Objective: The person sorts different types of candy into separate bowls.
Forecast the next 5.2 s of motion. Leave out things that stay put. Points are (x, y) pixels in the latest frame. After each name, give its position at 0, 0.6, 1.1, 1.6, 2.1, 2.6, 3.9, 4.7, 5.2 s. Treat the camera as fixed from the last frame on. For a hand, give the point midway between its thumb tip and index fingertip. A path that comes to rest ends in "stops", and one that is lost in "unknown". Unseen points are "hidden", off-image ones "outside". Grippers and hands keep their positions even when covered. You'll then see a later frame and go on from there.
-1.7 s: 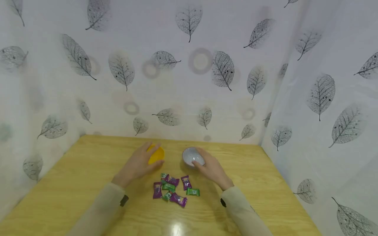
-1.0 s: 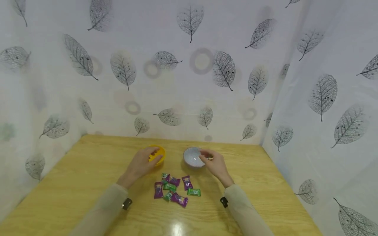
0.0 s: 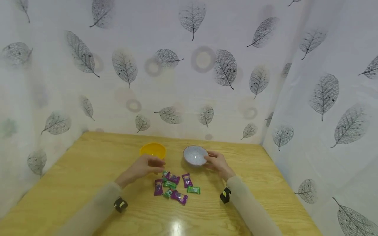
purple wrapped candy: (158, 187) (158, 187) (158, 188) (158, 189) (157, 188) (164, 178) (179, 157) (191, 155) (195, 160)
left hand: (164, 167) (157, 185) (158, 187) (156, 190) (156, 190) (161, 181) (177, 159) (189, 155) (187, 155)

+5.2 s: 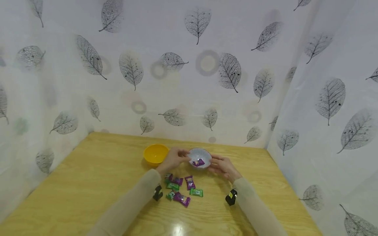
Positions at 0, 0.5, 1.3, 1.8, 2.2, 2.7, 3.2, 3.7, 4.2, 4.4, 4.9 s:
purple wrapped candy: (177, 180) (177, 180) (177, 180) (178, 180) (178, 181) (177, 181) (177, 180) (179, 180) (182, 175) (183, 171) (188, 164)
left hand: (190, 157) (186, 161) (177, 173) (178, 178) (177, 180) (176, 181) (177, 182) (178, 181) (181, 177) (182, 172) (186, 166)

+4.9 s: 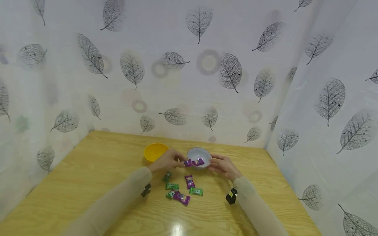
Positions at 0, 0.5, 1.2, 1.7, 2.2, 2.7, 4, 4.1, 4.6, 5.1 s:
purple wrapped candy: (188, 163) (192, 156) (196, 159) stops
left hand: (186, 165) (191, 158) (192, 156) (191, 159) (191, 166) (188, 172) (190, 181) stops

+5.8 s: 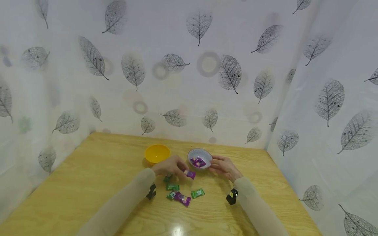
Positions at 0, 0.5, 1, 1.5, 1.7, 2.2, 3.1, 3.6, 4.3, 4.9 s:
purple wrapped candy: (190, 174) (191, 168) (195, 163) (197, 160) (198, 159) (199, 160) stops
left hand: (188, 176) (189, 170) (192, 164) (196, 161) (197, 161) (195, 160) (189, 170) (186, 177) (180, 191) (181, 196)

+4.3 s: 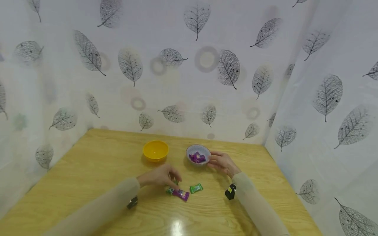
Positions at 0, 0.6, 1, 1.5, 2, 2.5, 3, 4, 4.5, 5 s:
purple wrapped candy: (182, 194) (183, 194) (183, 194) (184, 193) (184, 188) (186, 179) (187, 171) (194, 156) (196, 156) (197, 157)
left hand: (179, 187) (180, 192) (180, 194) (180, 192) (180, 188) (183, 182) (183, 172) (191, 158) (196, 158) (191, 154)

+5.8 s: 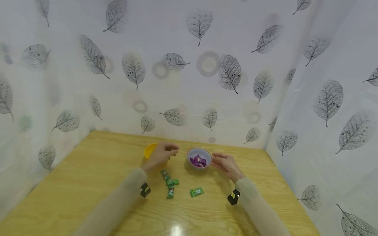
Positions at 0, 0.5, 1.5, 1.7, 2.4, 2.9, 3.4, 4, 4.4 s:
green wrapped candy: (197, 192) (197, 192) (197, 192) (197, 192) (197, 192) (196, 191) (196, 190) (190, 185) (184, 177)
left hand: (178, 150) (159, 142) (145, 150) stops
right hand: (213, 156) (206, 156) (201, 173) (199, 179) (197, 192) (197, 193) (197, 192) (192, 186) (184, 179)

